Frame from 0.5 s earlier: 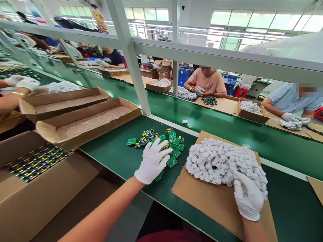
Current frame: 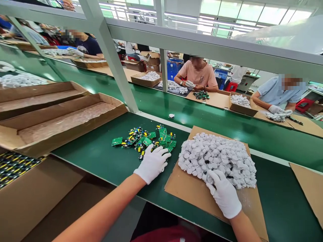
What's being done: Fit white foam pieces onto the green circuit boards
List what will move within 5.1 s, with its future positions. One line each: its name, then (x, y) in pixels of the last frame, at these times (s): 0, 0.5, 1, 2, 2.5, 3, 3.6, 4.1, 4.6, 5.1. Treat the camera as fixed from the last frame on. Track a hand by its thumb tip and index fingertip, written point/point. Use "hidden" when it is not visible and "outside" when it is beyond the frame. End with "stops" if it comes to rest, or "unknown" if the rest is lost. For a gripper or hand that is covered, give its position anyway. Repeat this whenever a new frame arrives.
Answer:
green circuit board: hidden hidden (203, 174) (228, 180) (226, 184) (232, 183) (228, 177) (228, 181) (226, 176) (226, 176)
white foam piece: hidden hidden hidden hidden hidden (248, 201) (239, 183) (232, 183) hidden hidden
left hand: (166, 161)/(171, 157) (167, 151)/(169, 147) (203, 163)/(206, 166) (228, 173)/(232, 171) (227, 178)/(229, 177) (230, 183)/(226, 180) (230, 179)/(229, 173) (234, 187)/(235, 180) (232, 180)/(233, 182) (233, 181)/(229, 186)
right hand: (211, 181)/(208, 175) (210, 182)/(206, 179) (214, 183)/(211, 182) (230, 215)/(235, 195) (236, 216)/(239, 196) (247, 206)/(247, 193) (243, 189)/(242, 183) (234, 190)/(235, 184) (230, 186)/(228, 178) (226, 190)/(228, 175)

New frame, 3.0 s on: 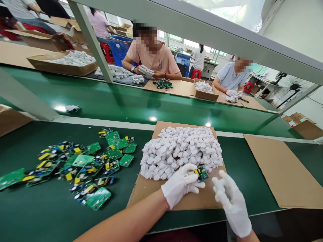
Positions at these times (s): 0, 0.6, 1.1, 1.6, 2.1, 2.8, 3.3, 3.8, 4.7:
green circuit board: (201, 173) (196, 169) (195, 173) (194, 169) (193, 169) (198, 173) stops
white foam piece: (217, 183) (207, 170) (200, 173) hidden hidden hidden hidden hidden (200, 176)
left hand: (199, 176)/(196, 172) (198, 172)/(198, 164) (202, 179)/(204, 169) (200, 173)/(202, 172) (201, 173)/(199, 178) (200, 172)/(202, 178) (205, 178)/(205, 181) (200, 172)/(203, 174) (204, 176)/(208, 175)
right hand: (217, 188)/(216, 175) (212, 175)/(211, 168) (205, 178)/(205, 173) (201, 176)/(197, 169) (197, 183)/(197, 167) (200, 174)/(197, 161) (202, 171)/(196, 163) (201, 172)/(198, 161) (204, 170)/(199, 159)

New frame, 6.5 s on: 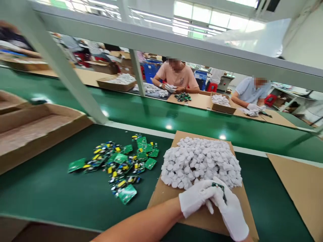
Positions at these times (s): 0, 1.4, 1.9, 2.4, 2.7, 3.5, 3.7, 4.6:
green circuit board: (218, 189) (148, 126) stops
green circuit board: hidden hidden (148, 144) (207, 173) (209, 180) (212, 184) (215, 188) (217, 189)
left hand: (220, 191)/(225, 196) (150, 152)/(152, 147) (155, 146)/(152, 135) (204, 165)/(215, 169) (206, 171)/(215, 175) (212, 181)/(217, 183) (216, 185)/(219, 185) (220, 197)/(221, 184)
right hand: (215, 189)/(213, 177) (223, 183)/(223, 170) (207, 192)/(204, 183) (204, 194)/(203, 185) (214, 206)/(213, 198) (216, 223)/(216, 197) (228, 203)/(225, 193) (226, 201)/(227, 195)

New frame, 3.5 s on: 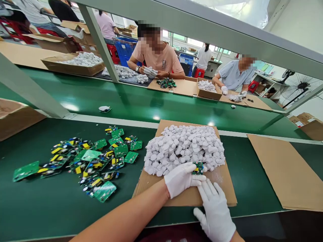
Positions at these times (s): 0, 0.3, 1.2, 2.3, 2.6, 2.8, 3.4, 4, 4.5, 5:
green circuit board: (198, 168) (202, 170) (203, 170) (197, 166) (201, 166) (205, 168) (200, 168) (204, 170) stops
left hand: (198, 165)/(202, 166) (201, 168)/(205, 168) (205, 178)/(207, 166) (207, 175)/(202, 179) (206, 173)/(206, 178) (206, 173)/(209, 174) (201, 168)/(206, 172) (205, 173)/(205, 178) (208, 181)/(209, 176) (206, 172)/(206, 177)
right hand: (203, 200)/(202, 179) (213, 182)/(210, 173) (211, 180)/(212, 175) (200, 180)/(198, 167) (203, 180)/(200, 168) (204, 175)/(204, 161) (201, 177)/(199, 169) (201, 176)/(202, 161) (205, 172)/(200, 163) (199, 177)/(199, 162)

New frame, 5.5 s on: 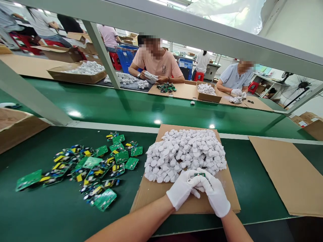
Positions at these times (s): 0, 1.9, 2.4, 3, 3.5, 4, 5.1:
green circuit board: (200, 175) (118, 124) stops
green circuit board: hidden hidden hidden (169, 161) (200, 174) stops
white foam piece: hidden hidden hidden hidden (214, 182) (210, 179) (208, 179)
left hand: (205, 178)/(205, 183) (139, 158)/(143, 149) (141, 149)/(141, 146) (168, 150)/(176, 154) (199, 170)/(204, 170) (203, 180)/(203, 177) (205, 179)/(207, 173)
right hand: (203, 177)/(198, 167) (204, 189)/(205, 182) (197, 222)/(195, 191) (197, 214)/(196, 190) (219, 184)/(215, 177) (213, 182)/(212, 177) (207, 186)/(207, 171)

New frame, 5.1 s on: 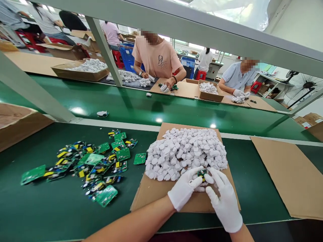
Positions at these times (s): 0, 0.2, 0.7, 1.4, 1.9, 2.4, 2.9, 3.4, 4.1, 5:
white foam piece: (208, 178) (206, 179) (202, 181) (200, 180) hidden hidden hidden hidden hidden (199, 177)
left hand: (205, 178)/(208, 172) (207, 180)/(209, 179) (208, 179)/(206, 183) (208, 181)/(204, 185) (205, 177)/(208, 182) (204, 179)/(208, 179) (203, 181)/(209, 178) (206, 185)/(212, 175) (204, 175)/(209, 177) (206, 177)/(206, 182)
right hand: (207, 185)/(208, 170) (208, 182)/(204, 174) (203, 184)/(209, 166) (202, 186)/(200, 174) (205, 179)/(203, 166) (209, 177)/(202, 168) (205, 179)/(204, 164) (206, 177)/(201, 166) (206, 174)/(198, 178) (203, 175)/(195, 171)

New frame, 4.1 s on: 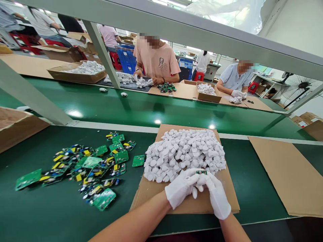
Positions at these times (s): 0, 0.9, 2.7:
green circuit board: (201, 173) (199, 173) (167, 117)
white foam piece: hidden (198, 178) (165, 115)
left hand: (203, 175)/(208, 177) (205, 178)/(205, 183) (172, 117)/(170, 117)
right hand: (205, 175)/(197, 179) (203, 176)/(194, 172) (208, 176)/(210, 161)

